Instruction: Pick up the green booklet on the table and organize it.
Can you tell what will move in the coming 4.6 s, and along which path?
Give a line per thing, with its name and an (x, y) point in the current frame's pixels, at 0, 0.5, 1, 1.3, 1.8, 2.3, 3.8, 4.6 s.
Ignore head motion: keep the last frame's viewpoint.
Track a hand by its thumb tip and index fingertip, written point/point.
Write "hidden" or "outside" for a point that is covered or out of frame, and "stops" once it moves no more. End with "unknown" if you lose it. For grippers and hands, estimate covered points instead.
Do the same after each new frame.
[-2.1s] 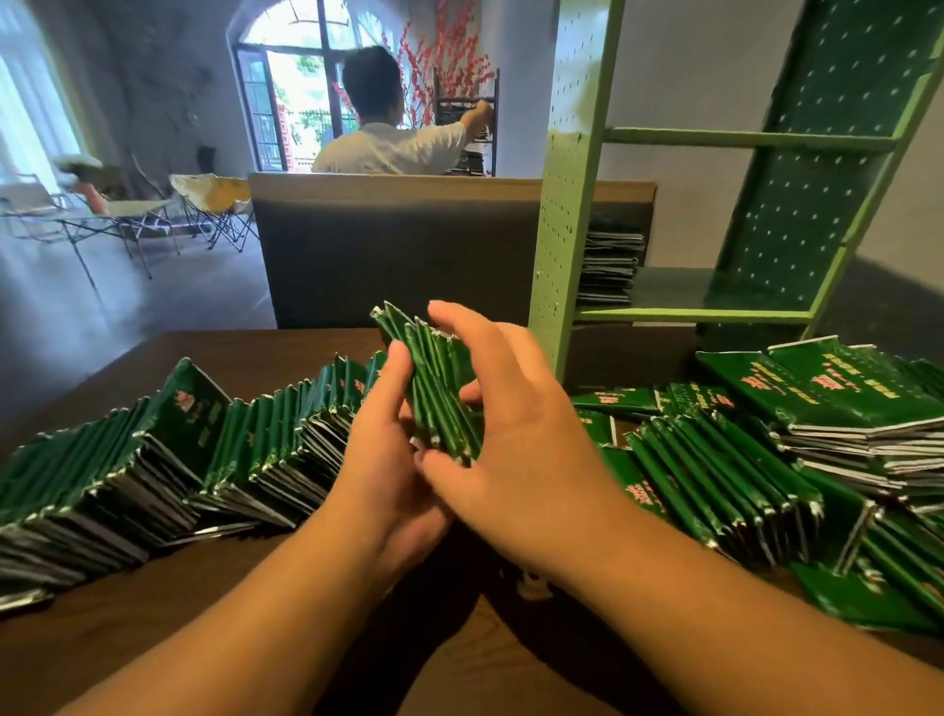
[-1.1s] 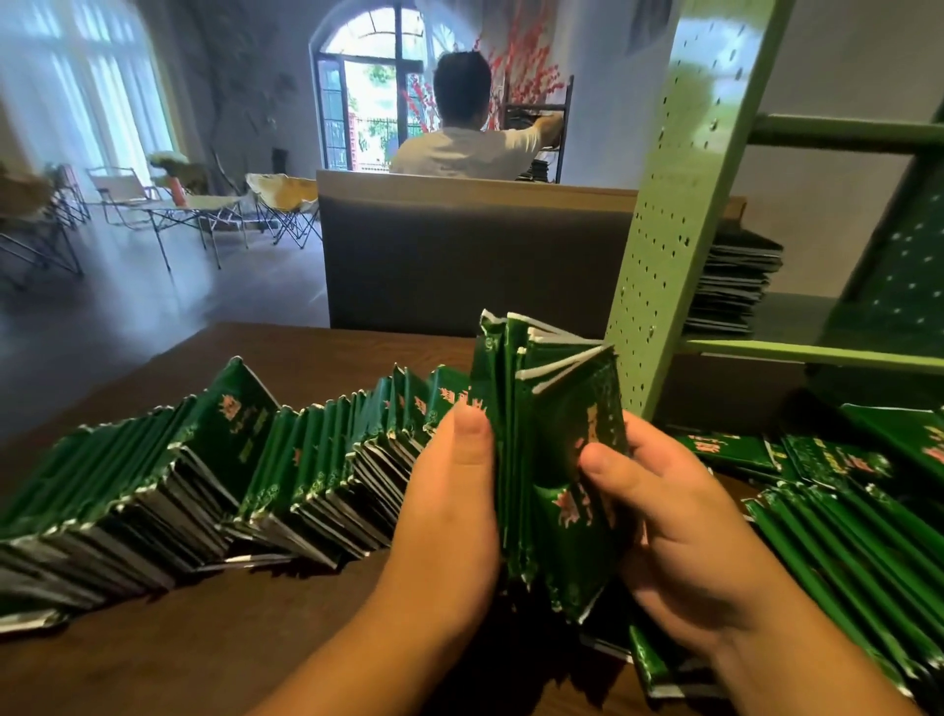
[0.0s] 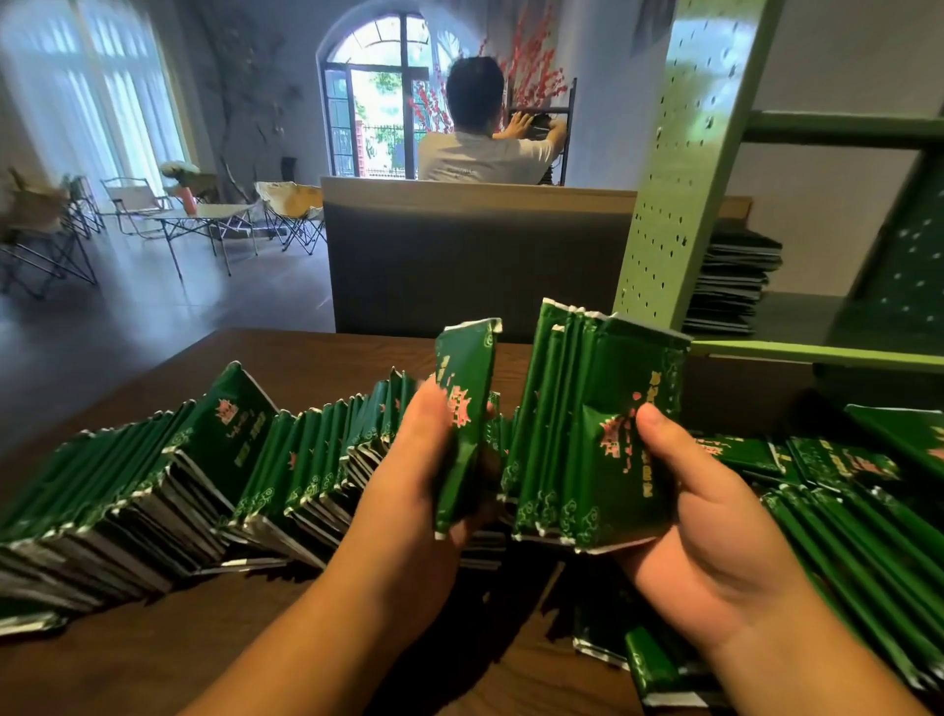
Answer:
stack of green booklets: (575, 431) (556, 437) (552, 450) (554, 448) (550, 443) (563, 437) (534, 442) (527, 457)
left hand: (462, 382)/(510, 386) (469, 408)/(477, 373) (514, 447)/(514, 401) (518, 452)/(514, 400) (537, 461)/(536, 422) (496, 426)/(516, 414) (522, 437)/(537, 425) (535, 479)/(531, 424)
right hand: (643, 414)/(591, 400) (634, 417)/(605, 417) (610, 432)/(573, 416) (614, 431)/(576, 414) (611, 427)/(579, 409) (632, 395)/(642, 403) (634, 432)/(549, 402) (597, 439)/(569, 414)

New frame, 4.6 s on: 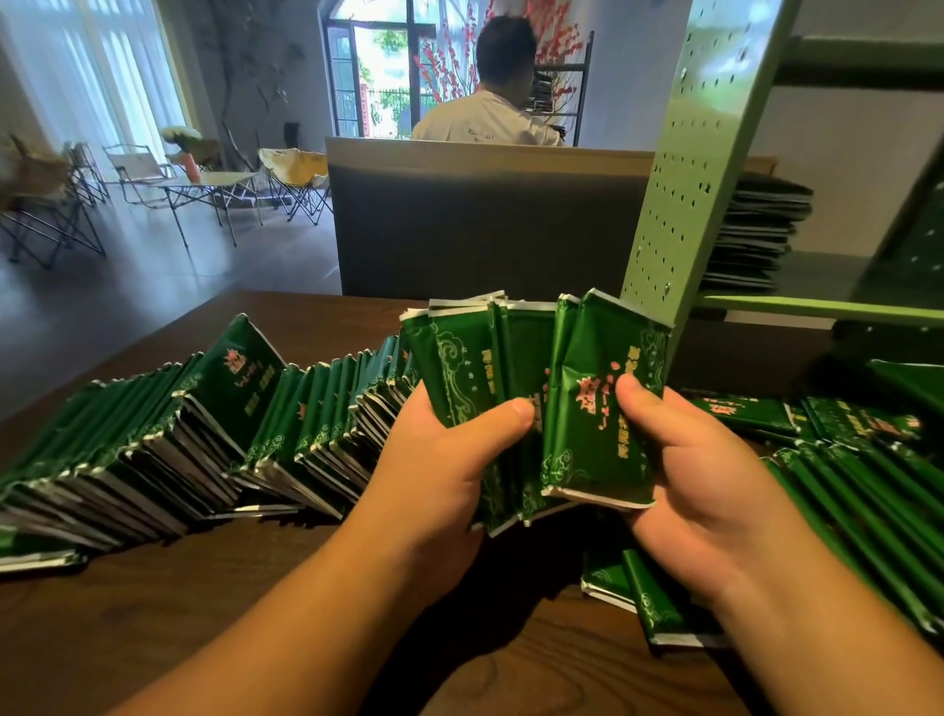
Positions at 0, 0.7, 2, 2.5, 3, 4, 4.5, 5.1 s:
stack of green booklets: (538, 406) (545, 397) (536, 410) (533, 409) (532, 403) (479, 416) (481, 420) (543, 457)
left hand: (547, 422)/(543, 371) (537, 399)/(510, 355) (537, 391)/(557, 368) (517, 425)/(508, 423) (541, 424)/(523, 363) (514, 398)/(500, 374) (526, 411)/(506, 374) (560, 460)/(570, 404)
right hand: (610, 388)/(581, 368) (625, 371)/(617, 358) (593, 382)/(575, 372) (608, 374)/(598, 382) (579, 387)/(576, 378) (562, 471)/(596, 444) (595, 396)/(586, 381) (575, 410)/(596, 325)

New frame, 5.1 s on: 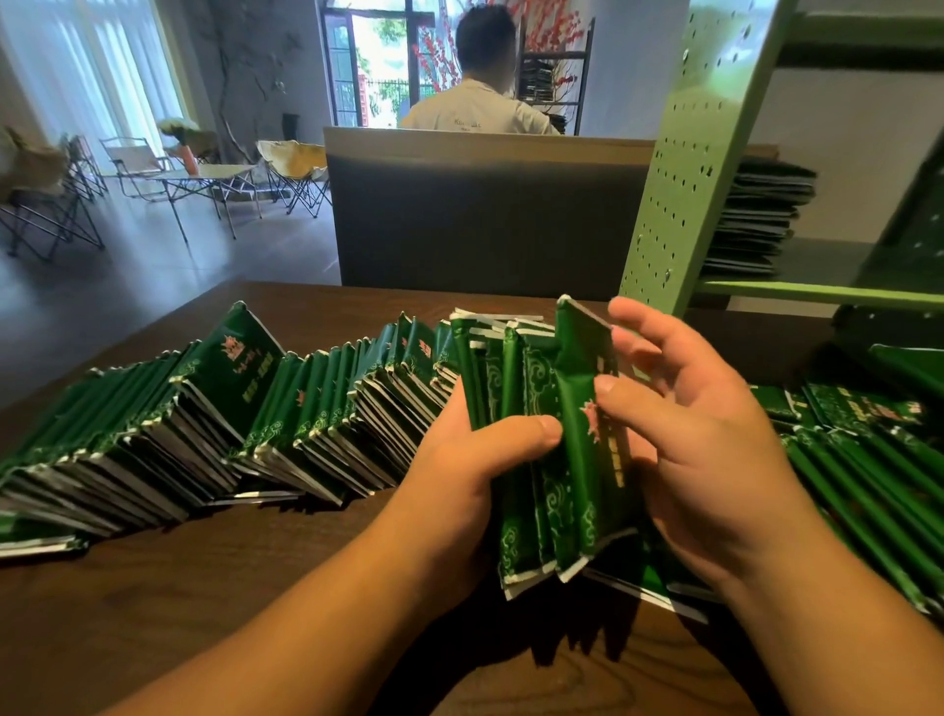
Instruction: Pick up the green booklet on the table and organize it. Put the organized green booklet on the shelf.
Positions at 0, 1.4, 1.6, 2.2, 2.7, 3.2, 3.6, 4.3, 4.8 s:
stack of green booklets: (543, 440) (519, 500) (517, 490) (578, 454) (823, 286) outside (879, 218) (791, 241) (837, 236)
left hand: (560, 441)/(570, 388) (493, 621)/(431, 379) (494, 609)/(467, 400) (560, 557)/(529, 362) (842, 317)/(887, 233) outside/(878, 153) (822, 240)/(795, 183) (778, 282)/(782, 233) (830, 296)/(842, 246)
right hand: (574, 393)/(596, 308) (510, 616)/(535, 409) (509, 606)/(520, 438) (559, 519)/(583, 378) (837, 309)/(847, 230) outside (935, 176)/outside (818, 190)/(847, 203) (915, 188)/(938, 176)

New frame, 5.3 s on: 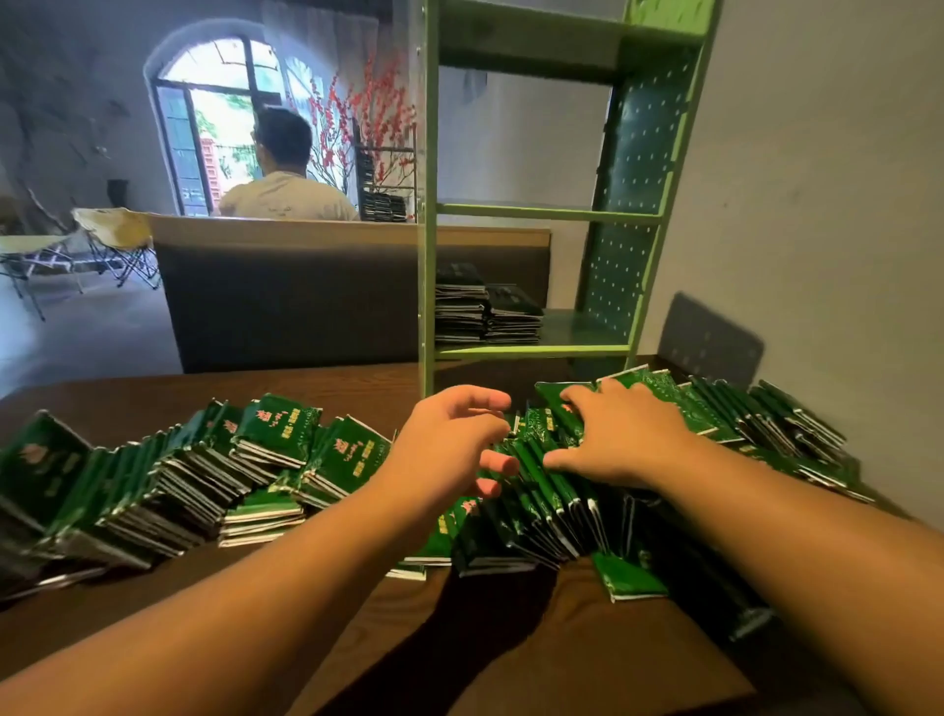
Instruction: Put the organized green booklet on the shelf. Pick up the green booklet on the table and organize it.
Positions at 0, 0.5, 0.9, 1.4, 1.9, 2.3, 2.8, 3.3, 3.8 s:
stack of green booklets: (590, 406) (598, 403) (601, 405) (601, 380) (373, 362) (253, 433) (291, 446) (275, 437) (284, 427)
left hand: (503, 427)/(517, 404) (494, 439)/(511, 417) (511, 443)/(529, 424) (519, 446)/(537, 426) (363, 356)/(446, 362) (252, 402)/(316, 415) (254, 415)/(309, 415) (281, 438)/(316, 421) (240, 403)/(316, 416)
right hand: (538, 459)/(564, 394) (583, 427)/(544, 383) (585, 455)/(568, 401) (621, 407)/(592, 365) (396, 434)/(353, 354) (321, 431)/(279, 407) (388, 417)/(395, 389) (334, 432)/(355, 391) (293, 447)/(307, 415)

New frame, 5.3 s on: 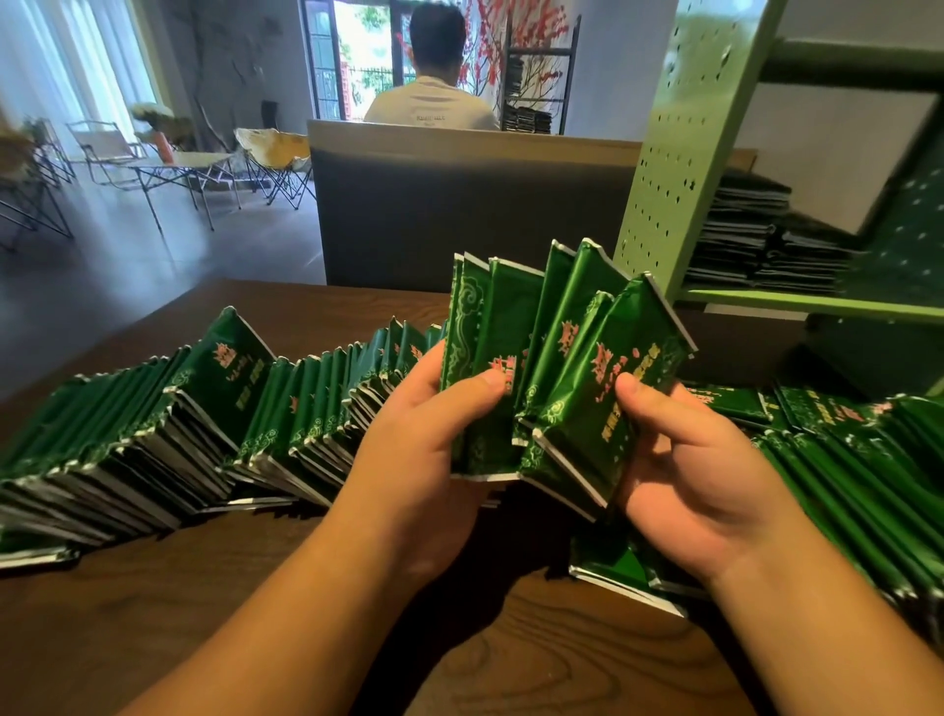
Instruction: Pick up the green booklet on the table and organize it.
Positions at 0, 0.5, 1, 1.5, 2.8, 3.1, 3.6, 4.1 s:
stack of green booklets: (558, 372) (547, 372) (570, 357) (557, 376) (536, 391) (538, 404) (531, 409) (566, 383)
left hand: (524, 392)/(535, 349) (487, 383)/(503, 359) (495, 357)/(471, 297) (495, 383)/(513, 339) (482, 362)/(525, 364) (526, 399)/(556, 362) (508, 400)/(534, 387) (527, 408)/(494, 312)
right hand: (615, 390)/(581, 352) (616, 392)/(590, 353) (624, 377)/(631, 342) (653, 432)/(590, 348) (623, 406)/(561, 360) (587, 413)/(552, 373) (590, 403)/(564, 372) (607, 388)/(612, 372)

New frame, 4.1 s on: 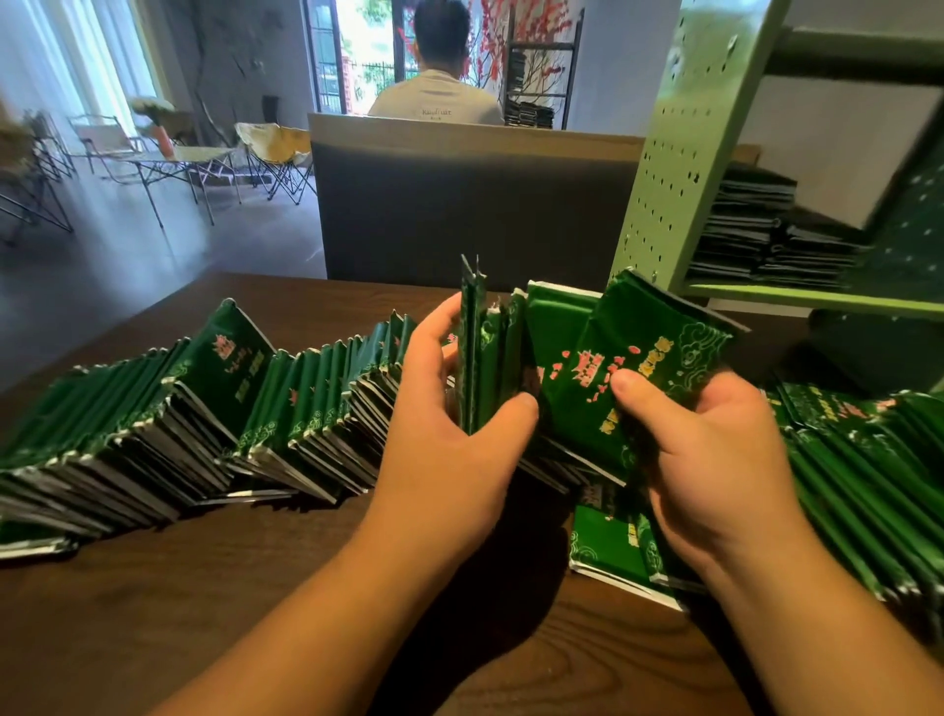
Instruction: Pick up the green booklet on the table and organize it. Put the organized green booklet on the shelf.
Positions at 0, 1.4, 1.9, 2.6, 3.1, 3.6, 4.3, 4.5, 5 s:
stack of green booklets: (568, 376) (560, 407) (564, 402) (563, 583) (595, 530) (844, 344) (875, 173) (817, 185) (797, 196)
left hand: (528, 401)/(495, 303) (569, 471)/(546, 398) (541, 413)/(531, 307) (553, 661)/(532, 492) (588, 574)/(577, 476) (917, 310)/(820, 304) (823, 235)/(790, 196) (791, 250)/(769, 211) (760, 270)/(757, 228)
right hand: (609, 382)/(614, 365) (561, 421)/(544, 376) (567, 444)/(581, 347) (549, 637)/(588, 456) (605, 590)/(615, 487) (860, 363)/(827, 322) (898, 148)/(896, 164) (841, 155)/(842, 179) (816, 153)/(823, 189)

